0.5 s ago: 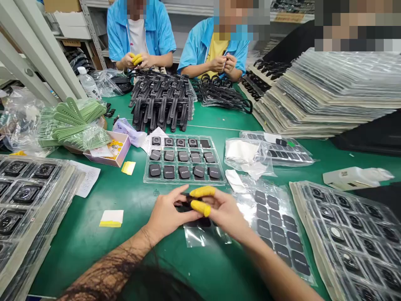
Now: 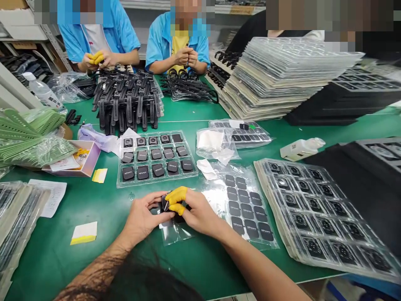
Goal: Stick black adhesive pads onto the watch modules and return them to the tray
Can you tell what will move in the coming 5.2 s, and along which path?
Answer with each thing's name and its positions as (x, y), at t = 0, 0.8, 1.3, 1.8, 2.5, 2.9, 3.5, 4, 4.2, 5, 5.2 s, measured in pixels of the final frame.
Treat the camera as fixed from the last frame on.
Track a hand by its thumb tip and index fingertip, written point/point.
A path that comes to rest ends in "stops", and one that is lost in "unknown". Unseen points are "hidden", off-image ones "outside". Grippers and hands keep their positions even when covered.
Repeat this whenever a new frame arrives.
black square watch module: (167, 203) (165, 199) (163, 203) (166, 203) (166, 202) (169, 205) (163, 196) (171, 205) (171, 205) (169, 205) (167, 199)
small white wiping cloth: (206, 169) (207, 167) (169, 199) (170, 197) (193, 179) (196, 178) stops
left hand: (174, 214)/(169, 193) (171, 210)/(165, 192) (170, 211)/(166, 193) (170, 212)/(167, 194) (168, 209)/(166, 194) (171, 212)/(168, 196) (167, 206)/(162, 188) (169, 214)/(171, 194) (169, 214)/(171, 194) (170, 214)/(170, 194) (169, 210)/(166, 191)
right hand: (175, 204)/(170, 207) (203, 170)/(203, 170) (177, 190)/(174, 190) (175, 194)/(172, 195) (187, 182)/(185, 175) (180, 193)/(178, 185) (194, 191)/(196, 190) (172, 203)/(175, 197) (172, 203)/(175, 197) (174, 195)/(177, 188) (178, 197)/(174, 185)

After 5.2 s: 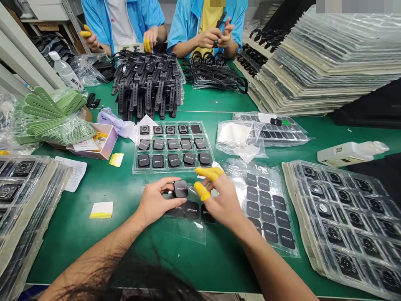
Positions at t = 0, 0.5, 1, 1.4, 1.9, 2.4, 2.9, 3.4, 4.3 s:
black square watch module: (181, 189) (182, 191) (203, 136) (200, 132) (197, 129) stops
black square watch module: (183, 129) (183, 129) (183, 129) (182, 129) (179, 187) (186, 195) (182, 191) (181, 191) (192, 203)
small white wiping cloth: (217, 168) (217, 168) (217, 168) (217, 168) (217, 168) (217, 168) (206, 172) (190, 176) (209, 167)
left hand: (183, 200)/(181, 181) (183, 201)/(183, 182) (178, 193)/(183, 179) (176, 192)/(182, 180) (185, 200)/(175, 173) (186, 204)/(184, 184) (184, 201)/(181, 184) (182, 201)/(180, 184) (183, 213)/(195, 205)
right hand: (194, 188)/(191, 175) (187, 192)/(185, 174) (202, 134)/(204, 132) (183, 130)/(186, 125) (183, 182)/(184, 177) (191, 189)/(190, 189) (219, 177)/(217, 174) (189, 184)/(187, 186) (196, 194)/(190, 190)

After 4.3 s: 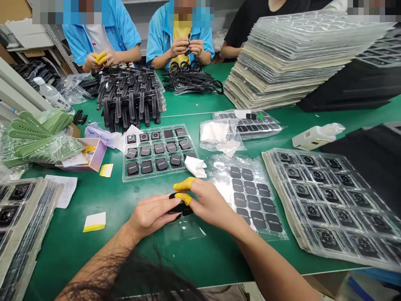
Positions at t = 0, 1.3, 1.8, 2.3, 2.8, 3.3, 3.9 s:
black square watch module: (177, 201) (178, 205) (174, 199) (173, 199) (171, 198) (170, 196) (166, 133)
strip of black adhesive pads: (186, 208) (187, 198) (166, 201) (165, 203) (164, 203) (163, 201) (178, 194)
left hand: (173, 214)/(181, 203) (179, 212)/(179, 195) (175, 207)/(174, 190) (175, 207)/(174, 191) (174, 206)/(172, 190) (174, 205)/(173, 189) (166, 196)/(172, 184)
right hand: (181, 193)/(176, 190) (189, 184)/(188, 184) (174, 190)/(177, 191) (174, 191)/(176, 190) (176, 191)/(178, 189) (172, 193)/(175, 198) (163, 132)/(165, 129)

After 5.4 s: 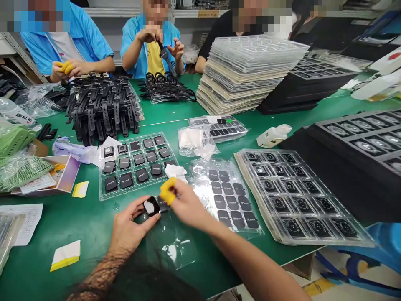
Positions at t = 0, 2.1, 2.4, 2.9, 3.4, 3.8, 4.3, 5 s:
black square watch module: (152, 207) (152, 207) (153, 205) (148, 211) (149, 205) (143, 202) (141, 201) (148, 204)
small white wiping cloth: (176, 172) hidden (156, 190) (142, 216) (177, 178) hidden hidden hidden
strip of black adhesive pads: (162, 206) (162, 214) (164, 214) (164, 212) (164, 210) (157, 198) (155, 196) (160, 205)
left hand: (157, 214)/(150, 197) (154, 217)/(150, 199) (155, 217)/(150, 198) (156, 219)/(151, 199) (153, 213)/(145, 196) (147, 208)/(136, 195) (144, 209)/(136, 194) (152, 212)/(147, 194)

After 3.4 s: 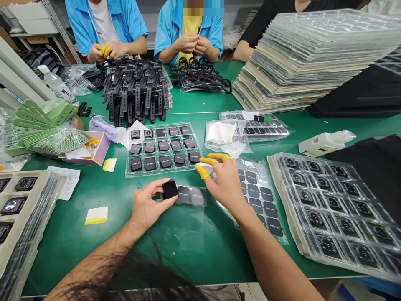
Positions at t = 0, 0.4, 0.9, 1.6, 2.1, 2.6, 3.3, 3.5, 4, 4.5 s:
black square watch module: (169, 189) (165, 185) (163, 183) (170, 188) (174, 193) (174, 192) (174, 193) (174, 192) (172, 190) (173, 188)
strip of black adhesive pads: (186, 196) (181, 183) (179, 181) (183, 190) (182, 194) (181, 195) (182, 195) (182, 195) (181, 194) (180, 192)
left hand: (174, 196)/(168, 180) (169, 191)/(162, 176) (167, 190)/(162, 176) (173, 195)/(170, 178) (176, 200)/(175, 184) (175, 201)/(175, 184) (174, 200)/(175, 183) (175, 200)/(175, 184) (177, 200)/(173, 183) (172, 195)/(170, 176)
right hand: (195, 171)/(195, 165) (194, 177)/(194, 169) (193, 176)/(194, 170) (192, 182)/(193, 177) (175, 188)/(180, 185) (175, 189)/(179, 185) (173, 190)/(179, 184) (174, 189)/(179, 185) (182, 189)/(178, 176) (171, 179)/(171, 169)

